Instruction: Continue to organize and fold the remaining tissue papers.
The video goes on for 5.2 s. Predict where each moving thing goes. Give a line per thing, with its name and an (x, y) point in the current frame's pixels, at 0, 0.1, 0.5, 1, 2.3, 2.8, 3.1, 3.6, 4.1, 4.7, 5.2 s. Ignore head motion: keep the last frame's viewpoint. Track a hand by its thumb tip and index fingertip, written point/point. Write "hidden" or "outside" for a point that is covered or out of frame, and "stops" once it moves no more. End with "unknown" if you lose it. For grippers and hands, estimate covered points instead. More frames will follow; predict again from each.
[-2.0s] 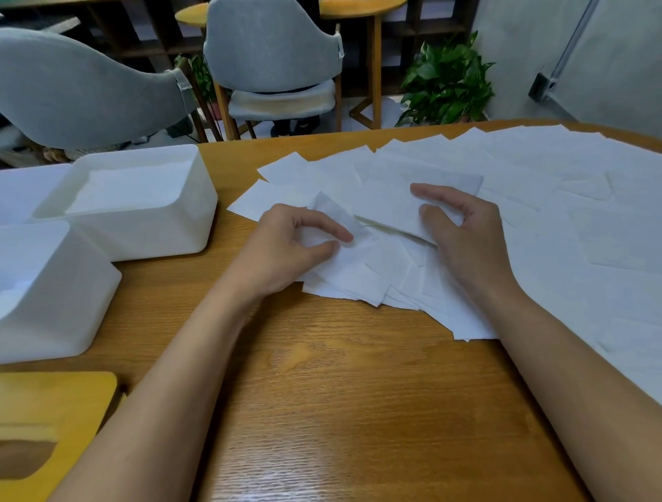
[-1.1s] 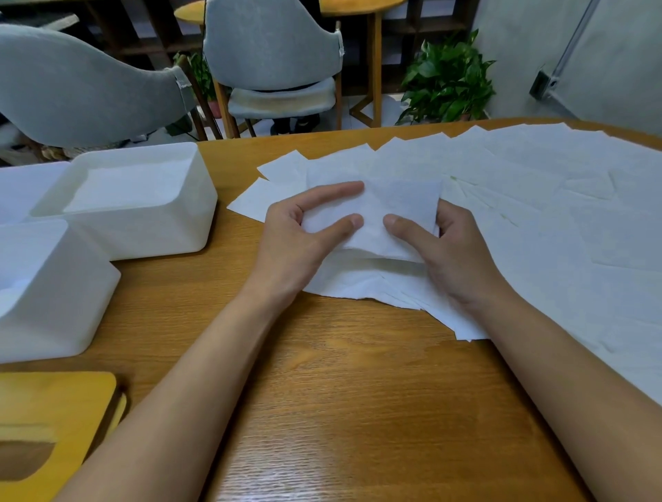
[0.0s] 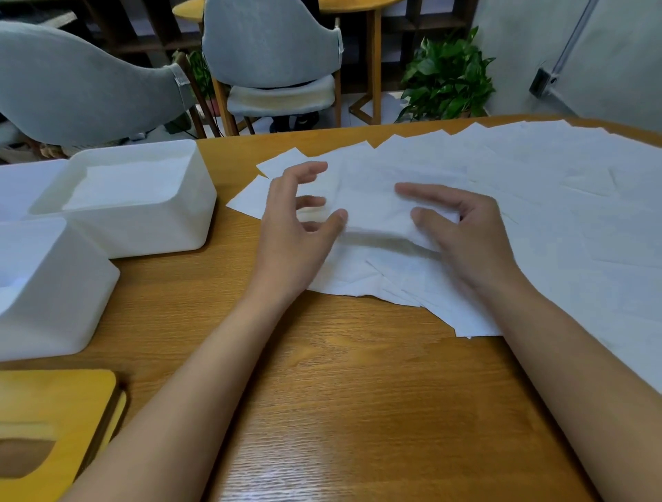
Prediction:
stack of white tissues: (393, 205) (408, 196) (412, 198) (410, 198) (388, 211) (381, 210) (407, 202) (406, 202) (397, 188) (389, 215) (368, 235)
white tissue sheet: hidden hidden (386, 264) (385, 261) (388, 211) hidden hidden hidden hidden hidden hidden
white tissue sheet: hidden hidden hidden hidden hidden hidden (377, 277) (372, 268) (370, 225) (358, 230) (365, 240)
left hand: (341, 212)/(328, 171) (346, 230)/(347, 206) (389, 259)/(390, 244) (364, 234)/(367, 227) (359, 216)/(351, 183) (346, 208)/(321, 163) (389, 309)/(383, 268) (374, 267)/(376, 262) (354, 218)/(360, 214) (357, 213)/(348, 186) (367, 222)/(356, 196)
right hand: (418, 214)/(399, 187) (438, 203)/(421, 175) (433, 205)/(417, 177) (426, 207)/(410, 179) (404, 207)/(421, 144) (402, 219)/(382, 202) (430, 205)/(413, 183) (423, 209)/(404, 189) (413, 194)/(392, 197) (382, 229)/(375, 209) (374, 228)/(372, 208)

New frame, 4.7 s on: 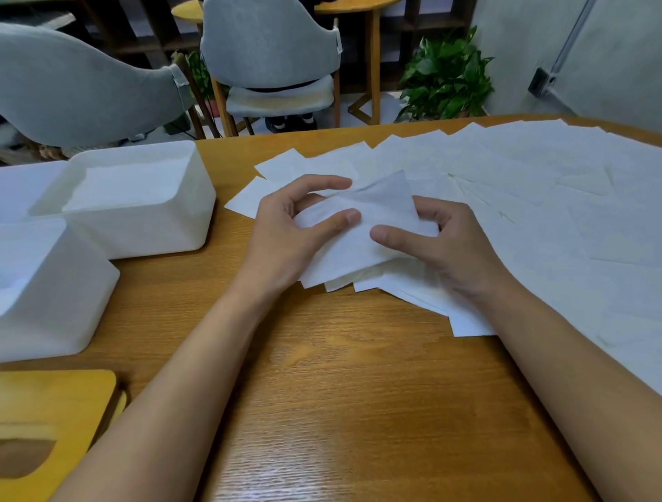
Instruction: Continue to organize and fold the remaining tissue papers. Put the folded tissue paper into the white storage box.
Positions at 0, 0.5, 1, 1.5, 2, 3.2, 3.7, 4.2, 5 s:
stack of white tissues: (388, 215) (367, 235) (378, 217) (377, 228) (362, 228) (118, 171) (124, 180) (142, 188) (121, 179)
left hand: (355, 214)/(347, 186) (366, 222)/(355, 196) (351, 198)/(329, 171) (364, 224)/(348, 182) (324, 206)/(316, 185) (90, 175)/(90, 152) (103, 194)/(113, 171) (122, 199)/(126, 180) (249, 187)/(262, 182)
right hand: (380, 229)/(374, 209) (373, 228)/(371, 208) (399, 209)/(426, 140) (386, 215)/(393, 178) (384, 230)/(370, 210) (151, 175)/(154, 141) (148, 185)/(156, 156) (166, 193)/(176, 172) (292, 172)/(276, 175)

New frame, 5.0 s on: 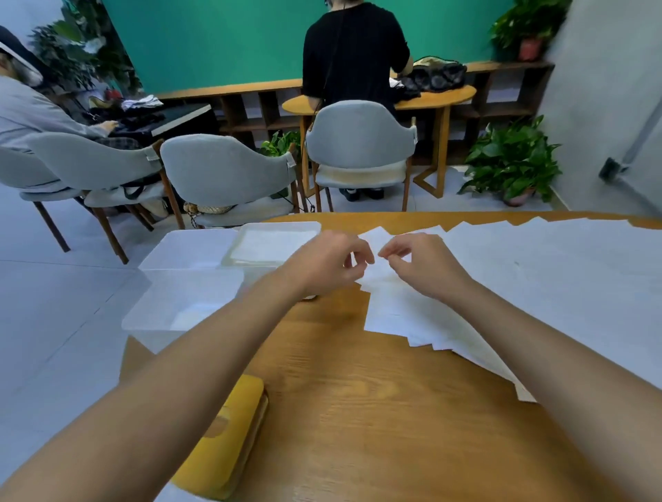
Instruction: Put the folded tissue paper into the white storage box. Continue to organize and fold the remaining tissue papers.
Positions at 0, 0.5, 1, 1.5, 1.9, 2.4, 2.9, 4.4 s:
stack of white tissues: hidden (416, 312) (420, 315) (422, 301) (434, 293) (459, 285) (457, 281) (437, 303)
white tissue sheet: hidden hidden hidden hidden hidden (424, 322) (429, 310) (437, 304)
left hand: (362, 263)/(370, 259) (428, 323)/(418, 290) (419, 315)/(419, 293) (410, 299)/(413, 292) (407, 283)/(395, 263) (423, 336)/(426, 323) (407, 306)/(414, 303) (415, 291)/(406, 271)
right hand: (392, 254)/(379, 255) (440, 310)/(427, 304) (438, 310)/(427, 301) (437, 303)/(431, 293) (448, 297)/(445, 276) (471, 294)/(456, 275) (464, 287)/(454, 275) (450, 292)/(447, 264)

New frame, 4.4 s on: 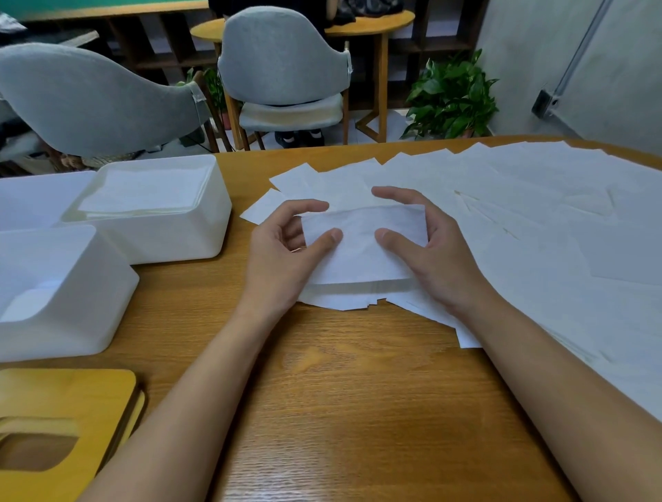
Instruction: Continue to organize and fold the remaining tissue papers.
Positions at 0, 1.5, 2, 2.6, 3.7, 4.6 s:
stack of white tissues: (365, 243) (384, 219) (361, 213) (344, 262) (394, 221) (393, 222)
white tissue sheet: hidden (315, 272) (325, 265) (342, 265) hidden hidden
white tissue sheet: hidden hidden hidden hidden (390, 284) (378, 267)
left hand: (337, 230)/(326, 207) (306, 247)/(305, 245) (312, 239)/(311, 229) (326, 240)/(318, 224) (378, 289)/(367, 252) (358, 257)/(358, 258)
right hand: (381, 228)/(375, 191) (401, 225)/(388, 204) (383, 220)/(358, 217) (353, 246)/(352, 228) (413, 223)/(393, 206) (410, 222)/(391, 209)

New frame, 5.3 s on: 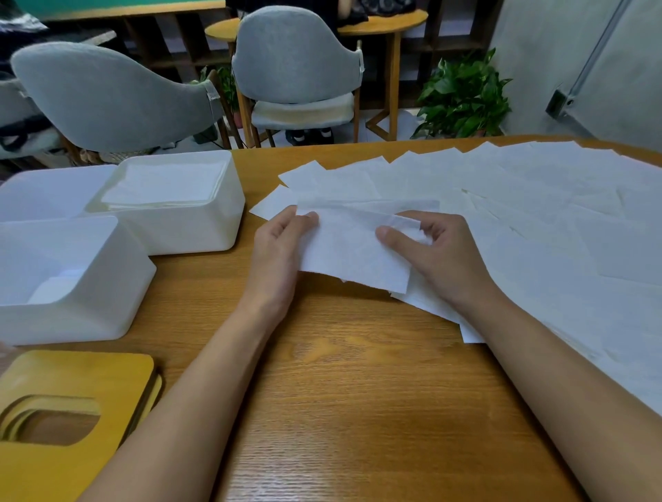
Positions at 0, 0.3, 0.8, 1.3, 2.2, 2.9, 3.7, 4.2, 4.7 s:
stack of white tissues: (388, 210) (415, 220) (364, 240) (368, 234) (386, 216) (386, 233) (368, 250) (408, 218) (402, 218)
white tissue sheet: (357, 248) (345, 231) (365, 240) hidden hidden hidden hidden hidden hidden
white tissue sheet: hidden hidden hidden hidden (362, 252) (355, 240) (368, 250) hidden hidden
left hand: (318, 212)/(322, 224) (326, 222)/(322, 210) (344, 231)/(339, 218) (341, 226)/(320, 193) (350, 244)/(350, 245) (343, 233)/(333, 208) (344, 233)/(325, 198) (341, 249)/(332, 218) (324, 241)/(311, 220)
right hand: (383, 231)/(379, 225) (392, 212)/(382, 229) (379, 229)/(374, 206) (382, 231)/(378, 191) (391, 243)/(382, 208) (389, 229)/(382, 210) (382, 243)/(369, 209) (426, 220)/(411, 200) (423, 222)/(406, 204)

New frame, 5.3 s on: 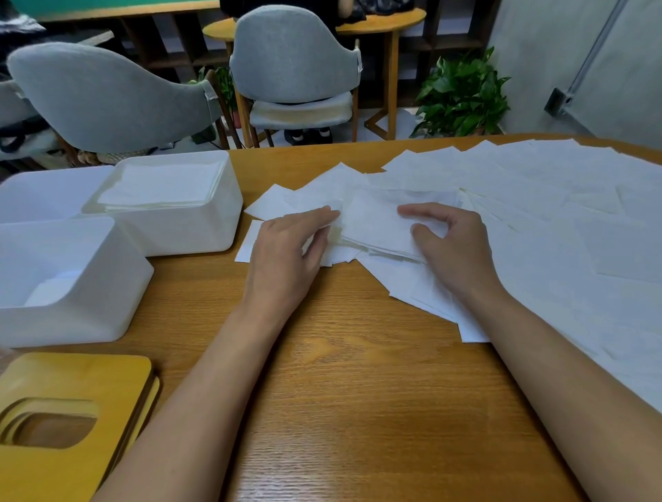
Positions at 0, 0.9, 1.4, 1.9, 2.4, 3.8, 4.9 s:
stack of white tissues: (395, 220) (360, 239) (371, 237) (395, 219) (393, 211) (364, 244) (395, 217)
white tissue sheet: hidden hidden hidden (315, 245) (323, 240) (364, 244) hidden
left hand: (321, 228)/(332, 212) (325, 217)/(326, 207) (335, 214)/(323, 189) (335, 259)/(321, 235) (314, 231)/(317, 234) (339, 221)/(325, 195) (328, 245)/(326, 249)
right hand: (419, 226)/(399, 207) (378, 229)/(369, 225) (387, 226)/(412, 164) (418, 225)/(399, 202) (404, 224)/(397, 199) (381, 228)/(399, 172) (413, 223)/(395, 203)

